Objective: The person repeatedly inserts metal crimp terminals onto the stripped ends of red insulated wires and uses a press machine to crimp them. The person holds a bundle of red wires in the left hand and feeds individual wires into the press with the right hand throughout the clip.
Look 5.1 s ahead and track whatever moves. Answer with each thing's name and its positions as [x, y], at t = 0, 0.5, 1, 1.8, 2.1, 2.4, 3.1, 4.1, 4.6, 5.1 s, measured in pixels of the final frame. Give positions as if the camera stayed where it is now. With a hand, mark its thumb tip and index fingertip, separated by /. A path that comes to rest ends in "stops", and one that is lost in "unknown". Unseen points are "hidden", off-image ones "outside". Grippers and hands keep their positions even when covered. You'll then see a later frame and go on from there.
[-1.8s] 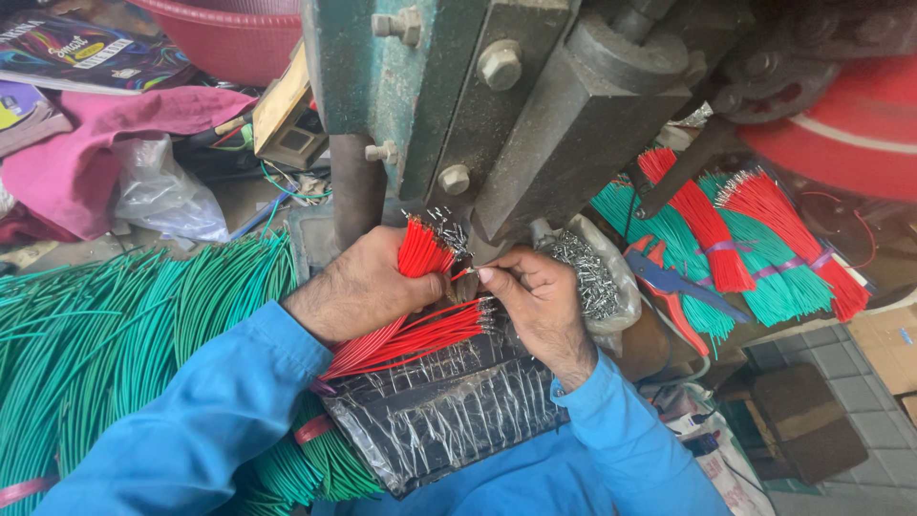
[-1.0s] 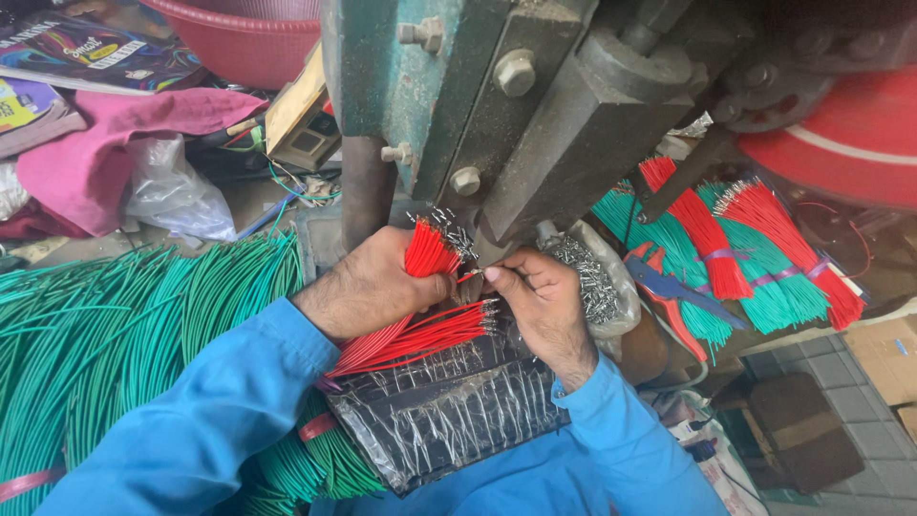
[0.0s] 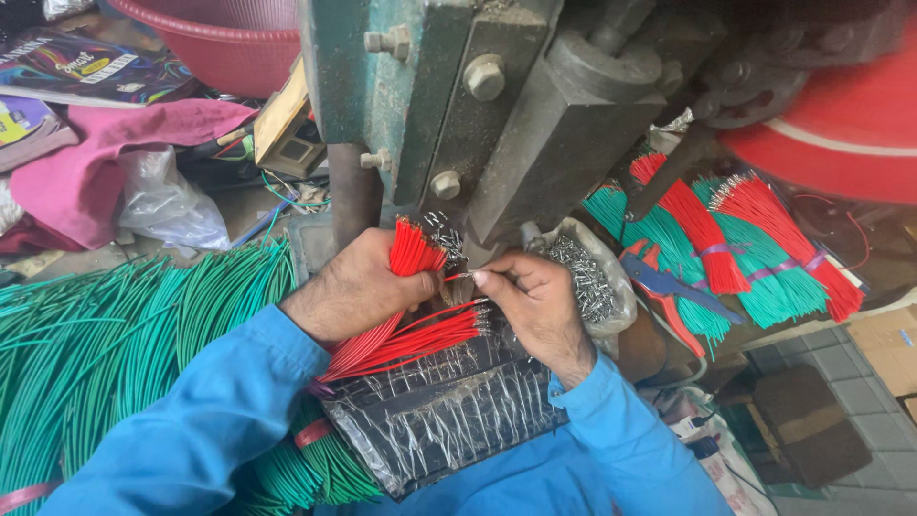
bundle of red wires: [411, 257] [431, 260] [414, 254] [451, 253] [450, 260] [458, 262] [437, 255] [448, 250] stops
left hand: [436, 283]/[439, 280] [454, 294]/[458, 288] [439, 283]/[441, 284] [476, 281]/[480, 274] [484, 287]/[480, 293] [487, 294]/[492, 288] [463, 284]/[468, 278] [470, 278]/[479, 272] stops
right hand: [480, 279]/[476, 277] [524, 334]/[524, 323] [494, 279]/[488, 270] [513, 277]/[507, 270] [562, 326]/[551, 318] [566, 354]/[562, 343] [513, 277]/[509, 265] [512, 269]/[502, 266] [506, 271]/[499, 271] [516, 276]/[506, 270]

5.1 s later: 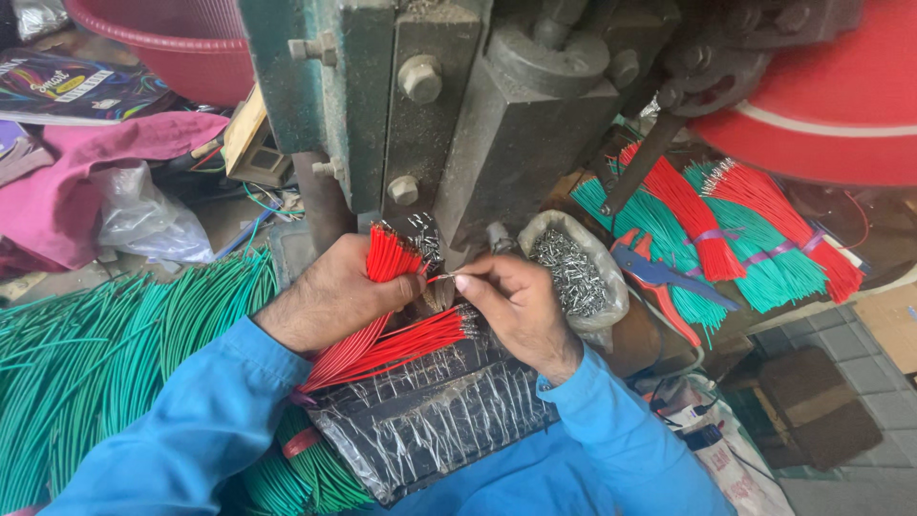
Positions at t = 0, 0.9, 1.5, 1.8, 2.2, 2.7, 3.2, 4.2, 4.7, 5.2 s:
right hand: [464, 284]/[455, 278] [567, 260]/[563, 250] [512, 336]/[495, 322] [513, 319]/[504, 316] [515, 303]/[505, 319] [487, 295]/[477, 282] [448, 271]/[444, 268] [504, 333]/[508, 327] [457, 271]/[451, 265] [461, 273]/[455, 275]

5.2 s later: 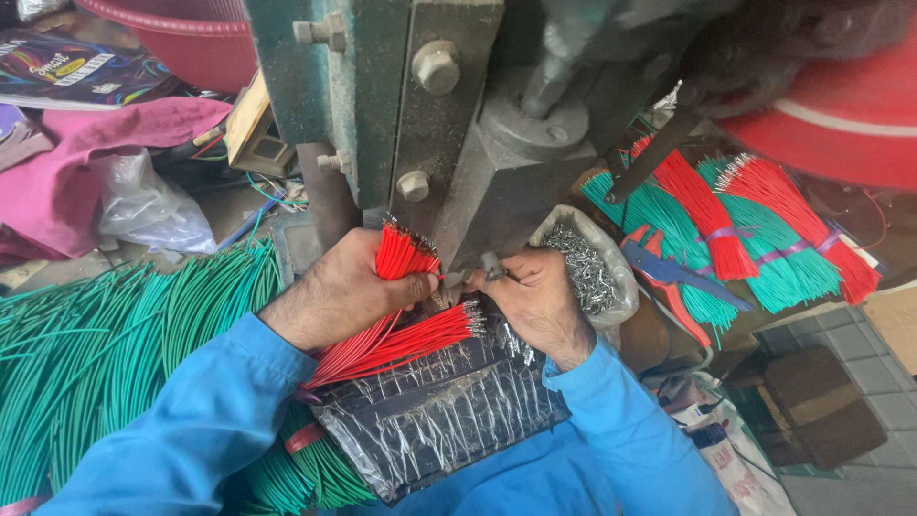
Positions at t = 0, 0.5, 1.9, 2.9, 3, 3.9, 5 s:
left hand: [430, 287]/[435, 283] [433, 304]/[428, 297] [418, 285]/[425, 278] [422, 304]/[427, 294] [430, 304]/[432, 297] [428, 286]/[431, 282] [419, 294]/[425, 291]
right hand: [474, 275]/[467, 276] [530, 311]/[516, 300] [463, 277]/[459, 271] [520, 328]/[513, 321] [518, 305]/[511, 303] [470, 279]/[466, 277] [486, 287]/[479, 264]

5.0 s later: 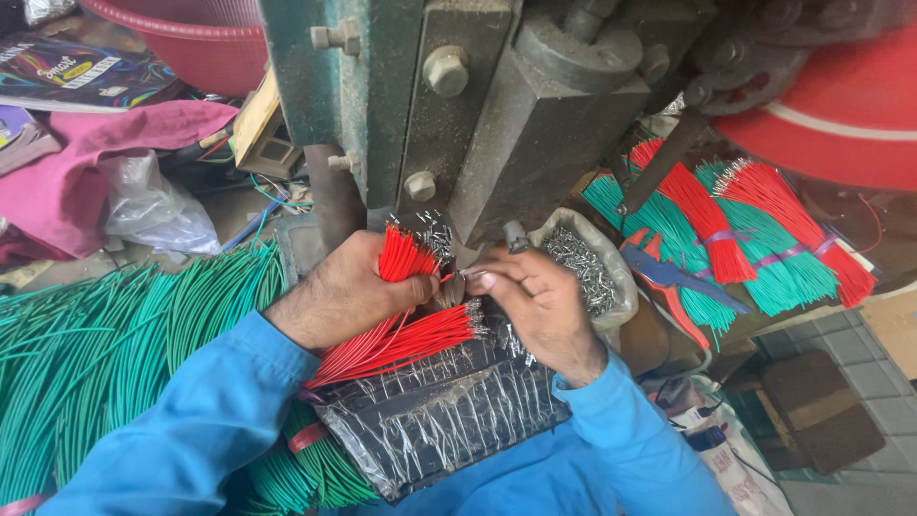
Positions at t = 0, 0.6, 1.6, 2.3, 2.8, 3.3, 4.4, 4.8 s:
right hand: [492, 283]/[486, 262] [475, 275]/[474, 274] [515, 284]/[505, 271] [476, 275]/[474, 272] [530, 353]/[529, 331] [555, 333]/[546, 320] [531, 297]/[519, 283] [465, 276]/[460, 272]

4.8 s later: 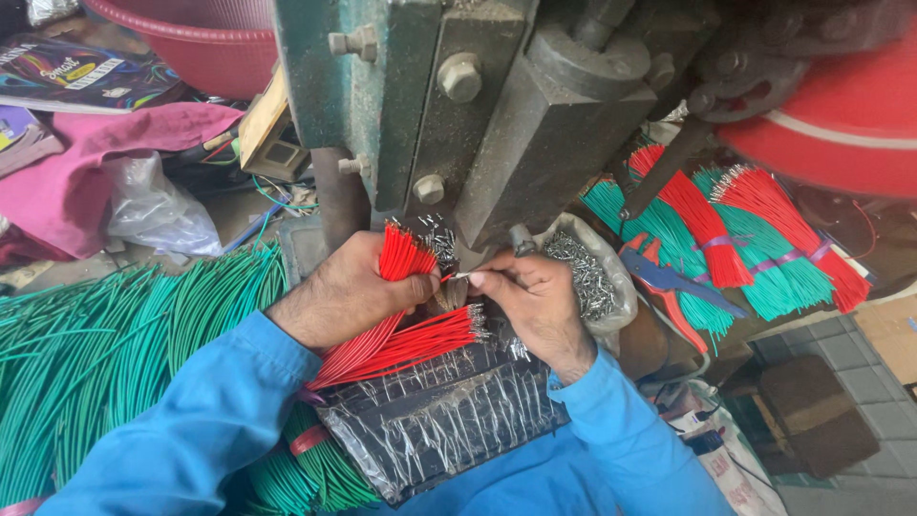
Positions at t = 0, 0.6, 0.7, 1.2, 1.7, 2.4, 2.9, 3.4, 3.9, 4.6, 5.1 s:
bundle of red wires: [403, 259] [422, 265] [420, 270] [420, 267] [415, 270] [407, 261] [421, 262] [419, 267] [413, 263] [419, 254] [423, 265]
left hand: [436, 284]/[440, 281] [457, 300]/[454, 297] [451, 304]/[442, 305] [456, 297]/[455, 293] [445, 303]/[451, 293] [436, 287]/[444, 280] [451, 289]/[455, 284] [450, 296]/[451, 291] [448, 291]/[447, 288] [451, 279]/[455, 279] [461, 297]/[462, 292]
right hand: [477, 278]/[471, 274] [504, 303]/[493, 291] [523, 313]/[511, 307] [543, 324]/[538, 315] [537, 329]/[534, 324] [475, 280]/[471, 276] [491, 285]/[482, 277] [528, 343]/[531, 328] [510, 278]/[499, 266] [484, 273]/[478, 271] [528, 318]/[523, 306]

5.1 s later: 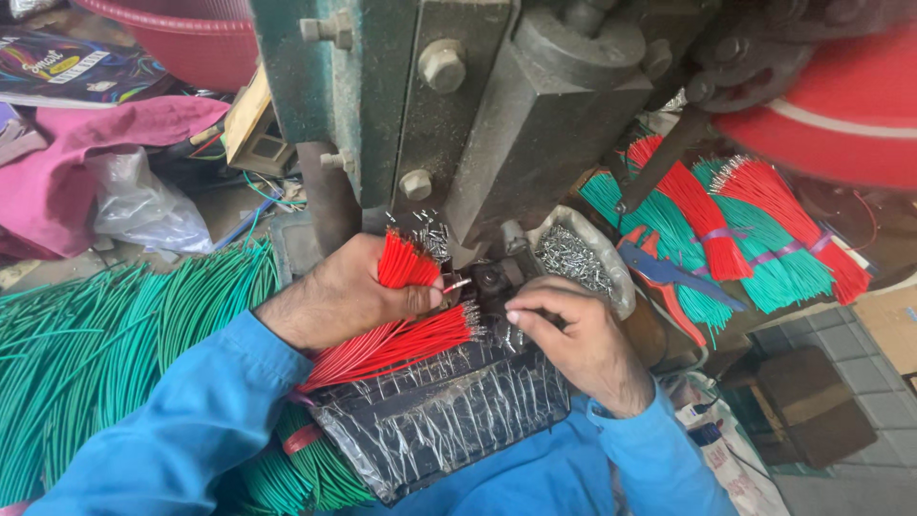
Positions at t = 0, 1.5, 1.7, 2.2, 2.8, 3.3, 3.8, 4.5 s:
bundle of red wires: [403, 267] [409, 265] [404, 265] [402, 262] [397, 257] [404, 261] [399, 255] [403, 247]
left hand: [442, 300]/[444, 294] [442, 300]/[440, 293] [434, 293]/[439, 289] [437, 292]/[441, 286] [427, 283]/[429, 280] [432, 290]/[438, 285] [431, 286]/[434, 280] [429, 273]/[432, 269]
right hand: [515, 319]/[510, 307] [493, 301]/[480, 290] [530, 334]/[533, 319] [515, 289]/[505, 279] [469, 275]/[461, 267] [530, 328]/[517, 315] [523, 280]/[512, 275] [470, 265]/[464, 262]

